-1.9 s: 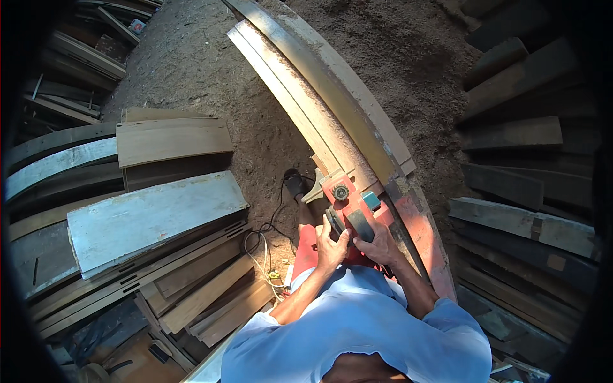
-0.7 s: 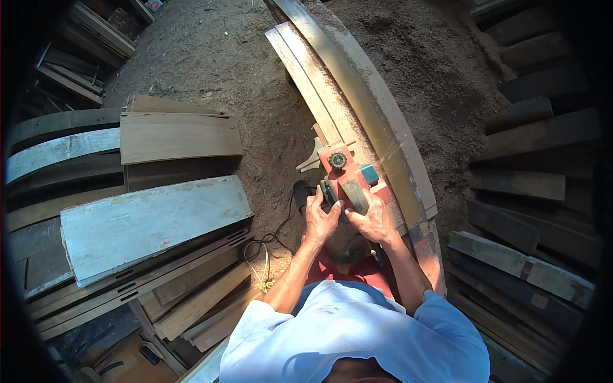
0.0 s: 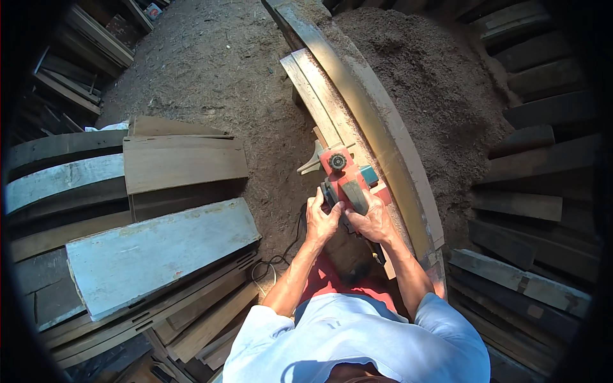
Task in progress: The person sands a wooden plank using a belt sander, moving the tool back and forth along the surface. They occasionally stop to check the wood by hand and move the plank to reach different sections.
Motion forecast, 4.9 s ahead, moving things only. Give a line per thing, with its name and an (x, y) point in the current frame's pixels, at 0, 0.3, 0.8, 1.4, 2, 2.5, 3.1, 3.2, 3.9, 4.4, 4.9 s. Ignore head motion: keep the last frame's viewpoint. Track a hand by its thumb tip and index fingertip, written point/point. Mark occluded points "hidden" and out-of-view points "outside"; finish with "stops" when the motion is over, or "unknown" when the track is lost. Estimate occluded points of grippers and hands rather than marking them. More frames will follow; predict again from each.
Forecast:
red electric planer/sander: (345, 178) (334, 159) (315, 122) (295, 90) (265, 53) (311, 187) (370, 278) (367, 287) hidden hidden (374, 303)
left hand: (343, 203)/(329, 188) (333, 185)/(319, 170) (314, 148)/(306, 138) (292, 115)/(287, 107) (256, 80)/(256, 73) (292, 188)/(283, 181) (310, 130)/(315, 136) (316, 133)/(310, 132) (310, 106)/(308, 100) (315, 113)/(311, 104) (302, 132)/(299, 125)
right hand: (348, 212)/(350, 198) (337, 189)/(339, 175) (316, 150)/(320, 140) (293, 112)/(299, 105) (254, 78)/(264, 72) (306, 204)/(310, 187) (363, 283)/(363, 290) (365, 287)/(366, 291) (375, 284)/(371, 285) (367, 276)/(365, 277) (339, 282)/(338, 284)

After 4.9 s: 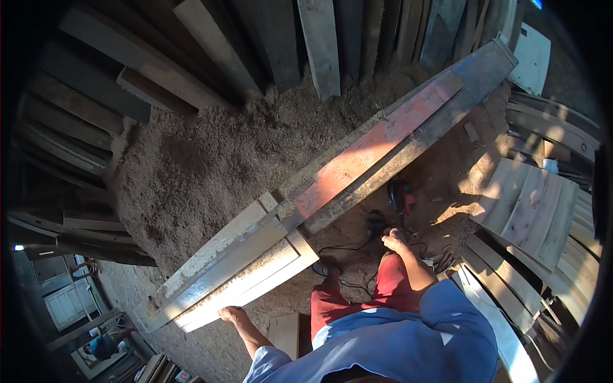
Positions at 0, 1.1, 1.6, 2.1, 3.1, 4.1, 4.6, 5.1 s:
wide pale wooden plank: (235, 268) (226, 260) (235, 261) (235, 260) (231, 266) (223, 259) (231, 238) (205, 254)
long yellow and red wooden beam: (276, 230) (273, 224) (285, 224) (285, 220) (253, 249) stops
left hand: (234, 298)/(230, 300) (222, 285)/(228, 283) (219, 293)/(225, 285) (221, 294)/(226, 285) (196, 310)/(193, 317) (187, 311)/(196, 310) (192, 311)/(204, 309) (268, 320)/(278, 309)
right hand: (382, 237)/(385, 235) (303, 188)/(305, 168) (305, 201)/(317, 185) (303, 193)/(319, 182) (331, 229)/(333, 236) (302, 230)/(300, 239) (298, 250)/(300, 251) (294, 250)/(300, 252)

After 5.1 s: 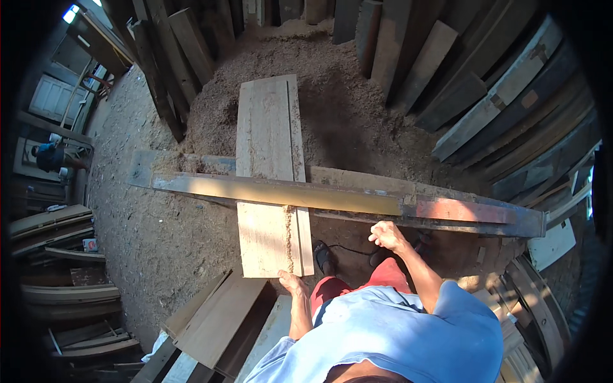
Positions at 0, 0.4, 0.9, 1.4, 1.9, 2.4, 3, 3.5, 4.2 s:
wide pale wooden plank: (271, 174) (265, 176) (243, 165) (233, 158) (243, 149) (231, 153) (214, 155) (222, 145) (222, 146)
long yellow and red wooden beam: (378, 204) (378, 204) (378, 204) (350, 202) (372, 213) (331, 205) (331, 205) (360, 206) (372, 205)
left hand: (275, 270)/(286, 267) (278, 270)/(288, 263) (230, 246)/(240, 239) (212, 238)/(222, 234) (214, 238)/(224, 232) (220, 241)/(231, 236) (205, 234)/(218, 231) (190, 234)/(205, 235) (187, 233)/(201, 236)
right hand: (374, 228)/(372, 233) (330, 169)/(336, 158) (279, 154)/(292, 156) (317, 179)/(321, 171) (356, 201)/(368, 201) (265, 162)/(276, 152) (241, 161)/(251, 150) (337, 193)/(348, 182) (349, 189)/(359, 180)

